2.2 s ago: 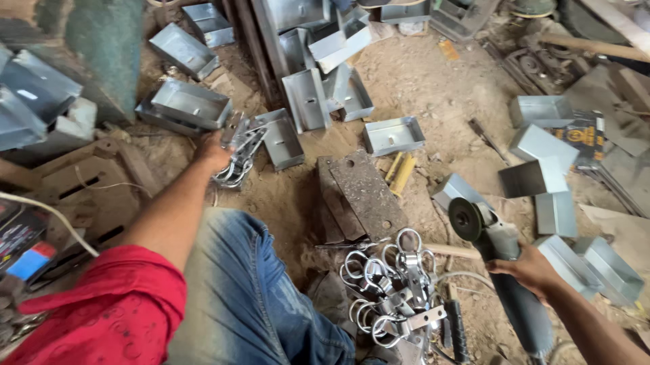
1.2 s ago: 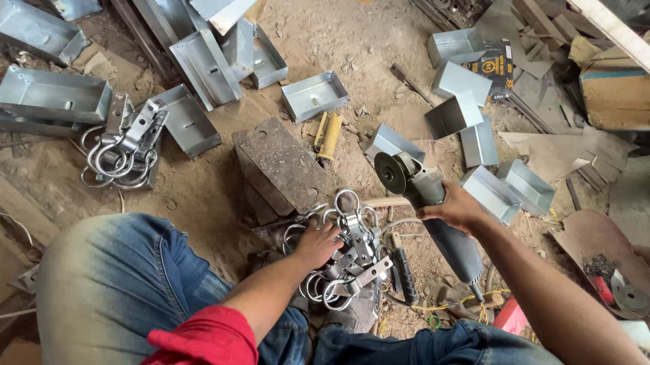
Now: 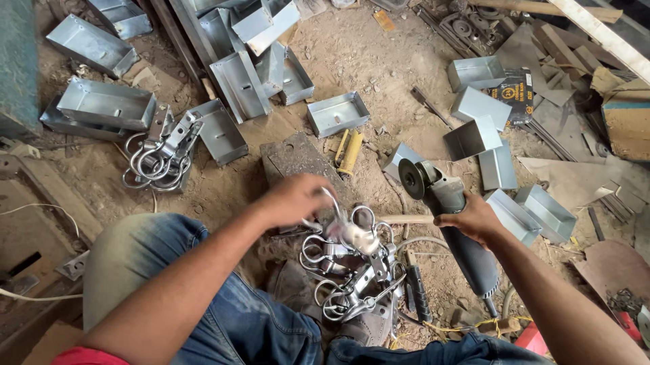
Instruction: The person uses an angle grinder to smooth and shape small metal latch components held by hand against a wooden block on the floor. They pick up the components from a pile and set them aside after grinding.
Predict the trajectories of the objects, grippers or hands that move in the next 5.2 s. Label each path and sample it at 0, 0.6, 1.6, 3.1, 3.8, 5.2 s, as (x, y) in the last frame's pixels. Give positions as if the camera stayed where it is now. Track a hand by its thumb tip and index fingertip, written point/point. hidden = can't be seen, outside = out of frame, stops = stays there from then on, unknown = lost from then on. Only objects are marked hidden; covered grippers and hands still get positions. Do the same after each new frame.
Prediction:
grey angle grinder: (455, 221) (430, 207) (406, 202) (409, 203) (410, 202) (400, 186)
chrome ring latch with flat tab: (343, 225) (321, 169) (320, 184) (324, 186) stops
left hand: (327, 202)/(331, 201) (328, 192)/(307, 151) (328, 198)/(317, 174) (333, 199)/(320, 175) (334, 201)/(321, 177) (335, 204)/(324, 179)
right hand: (437, 227)/(449, 202) (416, 214)/(424, 195) (394, 208)/(398, 186) (396, 209)/(403, 186) (397, 209)/(409, 183) (390, 196)/(393, 174)

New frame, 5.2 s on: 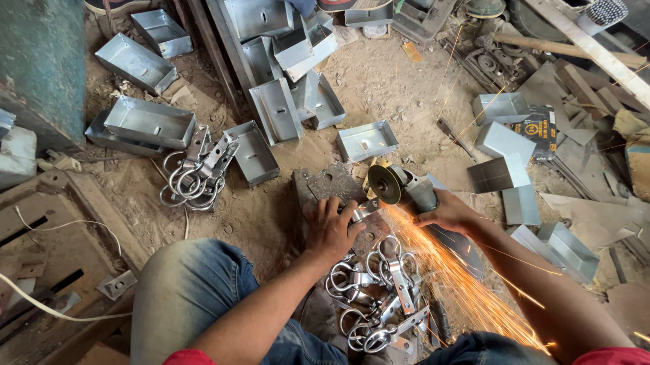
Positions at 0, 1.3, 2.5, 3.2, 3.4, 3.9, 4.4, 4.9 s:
grey angle grinder: (429, 214) (436, 226) (442, 233) (429, 218) (431, 217) (443, 237) (460, 253) (445, 230)
right hand: (418, 224)/(421, 200) (424, 234)/(427, 207) (428, 239)/(435, 213) (419, 226)/(422, 204) (420, 227)/(424, 203) (429, 243)/(437, 216) (448, 258)/(454, 233) (433, 237)/(436, 213)

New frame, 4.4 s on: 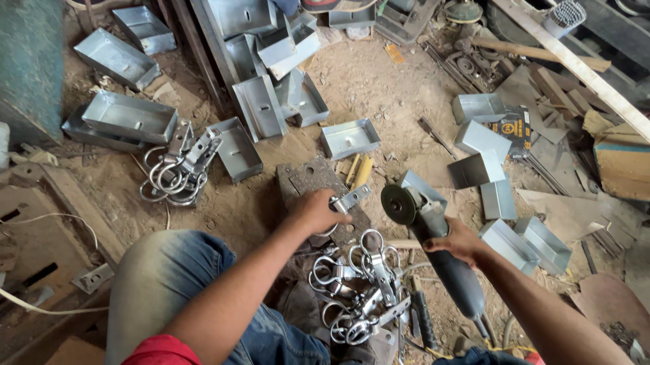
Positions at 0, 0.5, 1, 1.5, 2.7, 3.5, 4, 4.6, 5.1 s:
grey angle grinder: (439, 244) (424, 222) (418, 217) (418, 215) (423, 226) (424, 231) (425, 233) (421, 227) (422, 228)
left hand: (350, 220)/(332, 192) (343, 213)/(337, 195) (347, 214)/(340, 196) (346, 215)/(339, 197) (341, 216)/(340, 217) (349, 226)/(337, 206) stops
right hand: (427, 249)/(433, 225) (413, 229)/(416, 206) (406, 223)/(408, 200) (407, 223)/(408, 200) (411, 232)/(412, 207) (413, 238)/(418, 212) (413, 241)/(415, 215) (409, 236)/(414, 212) (409, 235)/(417, 211)

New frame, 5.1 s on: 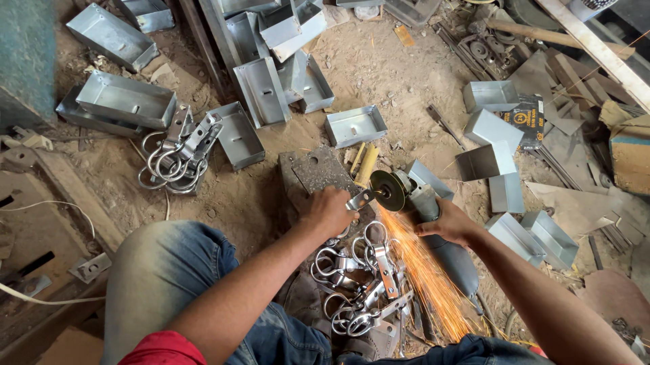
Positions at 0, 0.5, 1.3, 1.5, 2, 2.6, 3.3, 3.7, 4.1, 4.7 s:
grey angle grinder: (430, 225) (428, 221) (424, 217) (423, 215) (422, 214) (428, 224) (428, 224) (424, 216) (428, 223) (429, 227)
right hand: (417, 232)/(425, 208) (415, 230)/(422, 206) (412, 225)/(416, 199) (410, 223)/(411, 200) (410, 223)/(412, 200) (416, 231)/(421, 204) (415, 230)/(421, 205) (411, 223)/(415, 199) (416, 226)/(418, 203) (416, 233)/(420, 209)

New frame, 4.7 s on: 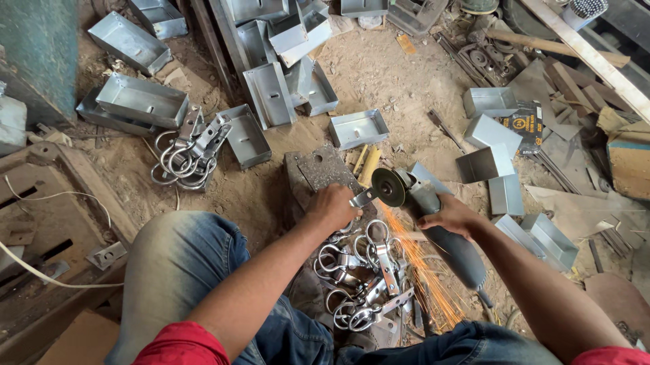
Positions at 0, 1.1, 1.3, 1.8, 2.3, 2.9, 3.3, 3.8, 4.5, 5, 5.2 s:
grey angle grinder: (432, 221) (470, 251) (464, 252) (472, 258) (478, 249) (473, 250) (505, 245) (574, 213) (539, 225) (500, 232) (492, 233)
chrome ring latch with flat tab: (354, 202) (260, 175) (207, 152) (198, 139) (205, 141) stops
chrome ring latch with flat tab: hidden hidden hidden hidden hidden (367, 245) (393, 262) (346, 185) (362, 202) (355, 192) (355, 192)
left hand: (360, 212)/(350, 202) (254, 158)/(254, 156) (195, 136)/(196, 134) (190, 129)/(187, 125) (350, 285)/(355, 271) (366, 258)/(362, 253) (407, 270)/(389, 267) (322, 177)/(329, 184) (364, 248)/(364, 218) (355, 216)/(357, 180) (354, 212)/(353, 182)
right hand: (419, 227)/(423, 204) (458, 253)/(461, 230) (452, 253)/(458, 234) (461, 259)/(471, 237) (463, 252)/(468, 228) (462, 252)/(472, 232) (492, 251)/(506, 233) (554, 219)/(571, 207) (523, 225)/(542, 210) (486, 237)/(503, 218) (476, 237)/(492, 218)

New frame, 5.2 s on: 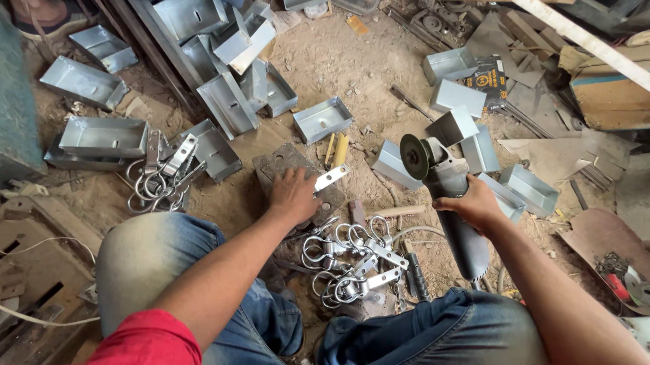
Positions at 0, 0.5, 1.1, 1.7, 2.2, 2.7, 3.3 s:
grey angle grinder: (452, 199) (452, 193) (452, 192) (455, 194) (453, 200) (440, 196) (394, 181)
chrome ring latch with flat tab: (318, 184) (314, 181) (315, 184) (302, 183) (287, 190) (306, 178) (303, 174)
left hand: (320, 203)/(315, 175) (315, 201)/(308, 174) (306, 190)/(315, 182) (301, 189)/(284, 182) (289, 196)/(275, 199) (300, 176)/(289, 169) (309, 193)/(296, 168)
right hand: (436, 205)/(451, 184) (437, 199)/(455, 181) (437, 199)/(454, 181) (438, 201)/(454, 180) (437, 205)/(452, 186) (425, 204)/(439, 183) (384, 190)/(388, 167)

